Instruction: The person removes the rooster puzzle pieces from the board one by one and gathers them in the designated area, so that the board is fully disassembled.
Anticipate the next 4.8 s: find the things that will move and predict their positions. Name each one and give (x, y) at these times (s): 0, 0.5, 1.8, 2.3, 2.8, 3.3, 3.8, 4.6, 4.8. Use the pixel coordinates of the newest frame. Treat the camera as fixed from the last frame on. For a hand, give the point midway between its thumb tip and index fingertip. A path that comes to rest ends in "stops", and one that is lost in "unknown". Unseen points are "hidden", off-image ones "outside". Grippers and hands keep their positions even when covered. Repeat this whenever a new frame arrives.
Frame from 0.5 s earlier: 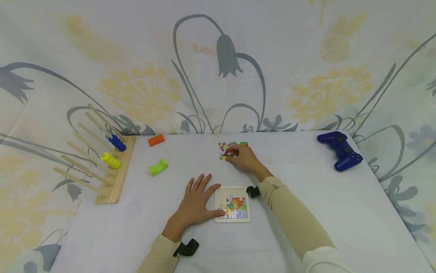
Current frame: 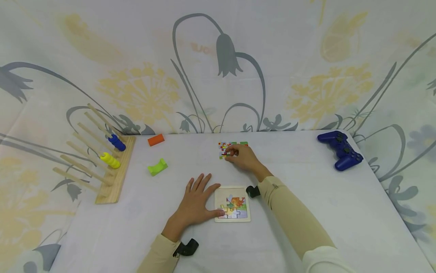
green and orange puzzle piece: (232, 203) (232, 203) (232, 203) (232, 203) (232, 202) (233, 201) (232, 201) (242, 181) (241, 175)
right hand: (227, 154) (227, 154) (232, 175) (232, 198) (232, 202) (233, 201) (234, 200) (243, 179) (243, 173)

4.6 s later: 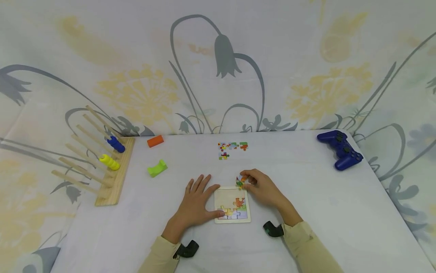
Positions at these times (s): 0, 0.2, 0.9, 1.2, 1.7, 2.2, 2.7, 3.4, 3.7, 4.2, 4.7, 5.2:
green and orange puzzle piece: (242, 182) (240, 176) (236, 156) stops
right hand: (243, 180) (242, 173) (238, 154) (237, 153) (236, 153) (236, 153) (236, 153) (236, 153) (237, 155) (239, 173) (239, 203) (240, 207)

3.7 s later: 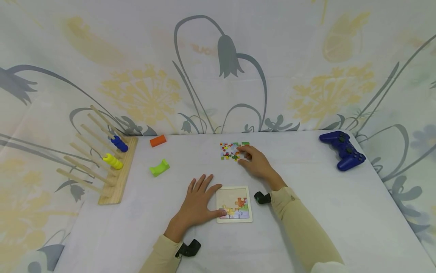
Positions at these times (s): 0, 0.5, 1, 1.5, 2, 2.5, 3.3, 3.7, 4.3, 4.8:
mostly orange puzzle piece: (242, 202) (242, 202) (242, 202) (242, 203) (242, 203) (242, 203) (244, 191) (247, 181) (246, 160) (247, 156)
right hand: (239, 155) (241, 173) (241, 203) (242, 207) (244, 206) (244, 205) (246, 193) (249, 181) (248, 160) (251, 153)

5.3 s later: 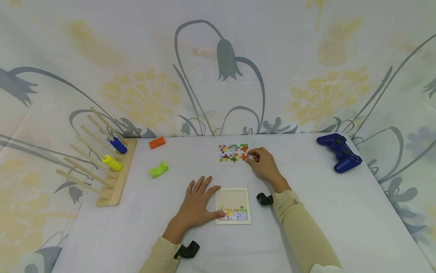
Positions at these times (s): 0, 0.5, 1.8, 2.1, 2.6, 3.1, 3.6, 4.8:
right hand: (249, 157) (249, 157) (249, 157) (248, 159) (235, 184) (226, 208) (225, 213) (225, 214)

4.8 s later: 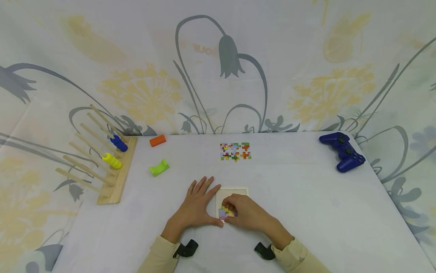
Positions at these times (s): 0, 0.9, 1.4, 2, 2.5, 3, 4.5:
lavender and yellow corner puzzle piece: (223, 213) (229, 194) (228, 175) (228, 167) stops
right hand: (226, 213) (231, 193) (230, 173) (231, 168) (230, 167) (230, 167) (234, 203)

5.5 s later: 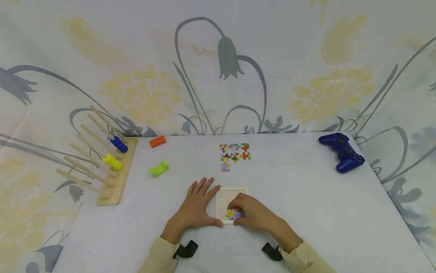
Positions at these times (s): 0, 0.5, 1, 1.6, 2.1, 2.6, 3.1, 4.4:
yellow and pale blue puzzle piece: (232, 215) (233, 214) (233, 214) (232, 211) (244, 190) (241, 174) (241, 174) (234, 167)
right hand: (233, 215) (233, 215) (233, 216) (232, 211) (244, 189) (241, 174) (244, 174) (240, 167)

